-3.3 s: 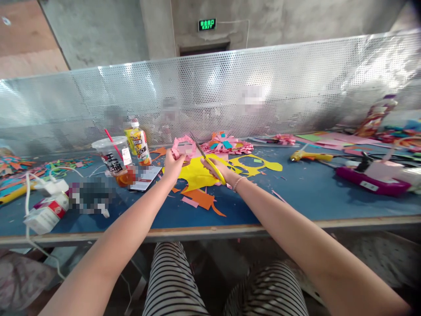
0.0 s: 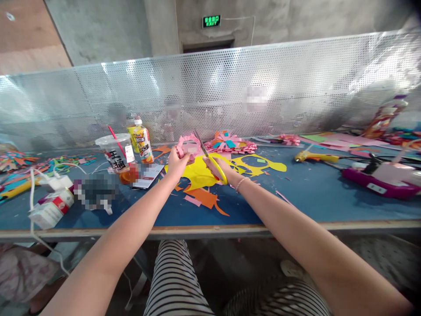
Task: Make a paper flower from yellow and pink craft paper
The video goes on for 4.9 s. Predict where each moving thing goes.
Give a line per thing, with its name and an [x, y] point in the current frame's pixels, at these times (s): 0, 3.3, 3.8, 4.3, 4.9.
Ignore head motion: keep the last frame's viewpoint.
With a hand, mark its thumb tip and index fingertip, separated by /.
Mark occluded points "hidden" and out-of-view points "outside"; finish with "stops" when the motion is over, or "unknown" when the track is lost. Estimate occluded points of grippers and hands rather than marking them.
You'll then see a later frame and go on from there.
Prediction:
pink paper ring: [189, 146] [189, 144] [187, 145] [199, 156] [200, 154]
yellow-handled scissors: [209, 157] [209, 157] [210, 156] [217, 152] [220, 151]
left hand: [190, 153]/[184, 150] [192, 151]/[184, 147] [188, 151]/[182, 147] [193, 160]/[194, 148] [198, 157]/[192, 152]
right hand: [203, 157]/[205, 168] [203, 156]/[206, 169] [204, 156]/[210, 167] [208, 155]/[211, 154] [210, 157]/[213, 155]

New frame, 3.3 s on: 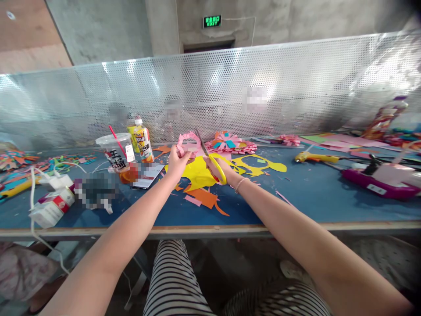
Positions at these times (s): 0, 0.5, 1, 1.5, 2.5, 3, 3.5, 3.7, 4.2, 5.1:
pink paper ring: [189, 144] [188, 145] [199, 155] [201, 153] [183, 144] [188, 144] stops
yellow-handled scissors: [209, 156] [210, 156] [217, 152] [220, 151] [213, 155] [209, 158] stops
left hand: [192, 151]/[185, 147] [189, 151]/[182, 146] [193, 159]/[194, 148] [198, 156]/[193, 152] [190, 151]/[186, 151] [194, 152]/[191, 153] [196, 153]/[192, 154] [196, 154]/[192, 154] [197, 154]/[193, 154] [193, 153]/[190, 152]
right hand: [204, 156]/[207, 169] [205, 156]/[210, 167] [209, 155]/[212, 154] [210, 157]/[214, 155] unknown

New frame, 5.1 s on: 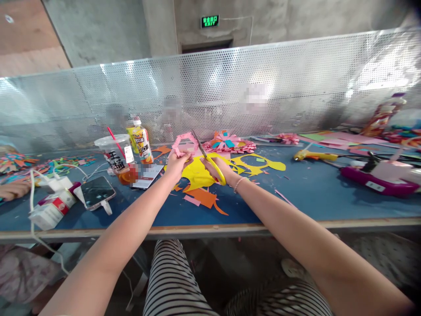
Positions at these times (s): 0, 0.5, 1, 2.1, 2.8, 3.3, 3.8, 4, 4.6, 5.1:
pink paper ring: [185, 145] [184, 144] [186, 146] [191, 148] [200, 153] [200, 156] [184, 145] [182, 143] [184, 145] [187, 147]
yellow-handled scissors: [207, 157] [208, 156] [208, 156] [212, 152] [217, 150] [216, 150] [210, 154] [207, 156] stops
left hand: [192, 153]/[188, 152] [190, 152]/[186, 152] [191, 153]/[187, 153] [194, 156]/[189, 154] [200, 159]/[196, 158] [202, 163]/[199, 163] [189, 151]/[187, 152] [188, 150]/[186, 150] [190, 152]/[188, 152] [194, 153]/[191, 154]
right hand: [199, 159]/[207, 169] [201, 156]/[207, 166] [202, 157]/[205, 167] [204, 152]/[209, 161] [207, 154]/[212, 156] [206, 153]/[212, 155] unknown

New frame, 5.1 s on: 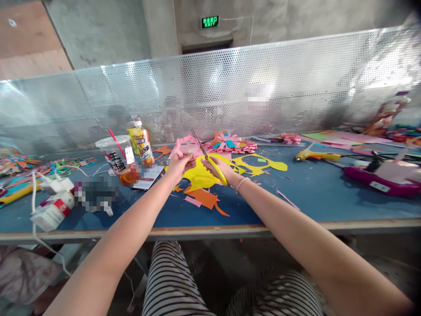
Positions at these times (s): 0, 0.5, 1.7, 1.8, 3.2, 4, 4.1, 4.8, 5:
pink paper ring: [188, 147] [189, 147] [185, 147] [185, 147] [185, 147] [197, 156] stops
yellow-handled scissors: [208, 158] [207, 157] [208, 159] [208, 159] [208, 159] [218, 150] stops
left hand: [194, 153]/[192, 155] [195, 154]/[192, 156] [190, 152]/[186, 154] [189, 151]/[186, 153] [188, 153]/[185, 155] [195, 161]/[192, 158] [195, 161]/[192, 159] [201, 163]/[197, 160] [203, 166]/[198, 158]
right hand: [200, 161]/[205, 165] [200, 160]/[207, 168] [200, 163]/[210, 170] [201, 163]/[210, 170] [200, 162]/[210, 170] [209, 153]/[213, 158] [210, 153]/[213, 157] [209, 157]/[212, 158] [210, 158]/[212, 158]

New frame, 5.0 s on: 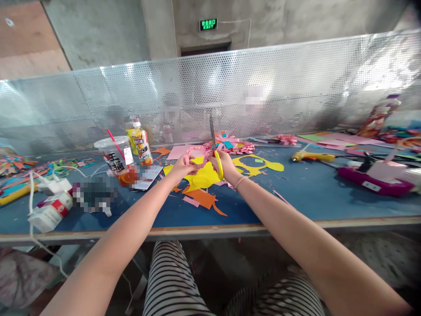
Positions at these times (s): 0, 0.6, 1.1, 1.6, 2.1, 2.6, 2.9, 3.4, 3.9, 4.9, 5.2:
pink paper ring: [197, 157] [189, 150] [185, 146] [185, 146] [187, 146] [188, 146] [188, 146] [188, 146] [187, 146] [190, 148] [190, 149]
yellow-handled scissors: [215, 152] [213, 153] [211, 154] [207, 159] stops
left hand: [201, 166]/[196, 159] [192, 158]/[184, 153] [189, 155]/[181, 151] [189, 154]/[182, 149] [191, 156]/[184, 151] [192, 156]/[185, 151] [192, 155]/[185, 151] [192, 156]/[185, 151] [191, 156]/[185, 150] [192, 158]/[186, 152] [192, 159]/[186, 153]
right hand: [208, 158]/[210, 159] [203, 158]/[207, 161] [201, 158]/[205, 161] [200, 162]/[204, 164] [198, 163]/[203, 165] [199, 161]/[205, 166] [199, 161]/[206, 166] [199, 161]/[208, 169] [200, 162]/[209, 169] unknown

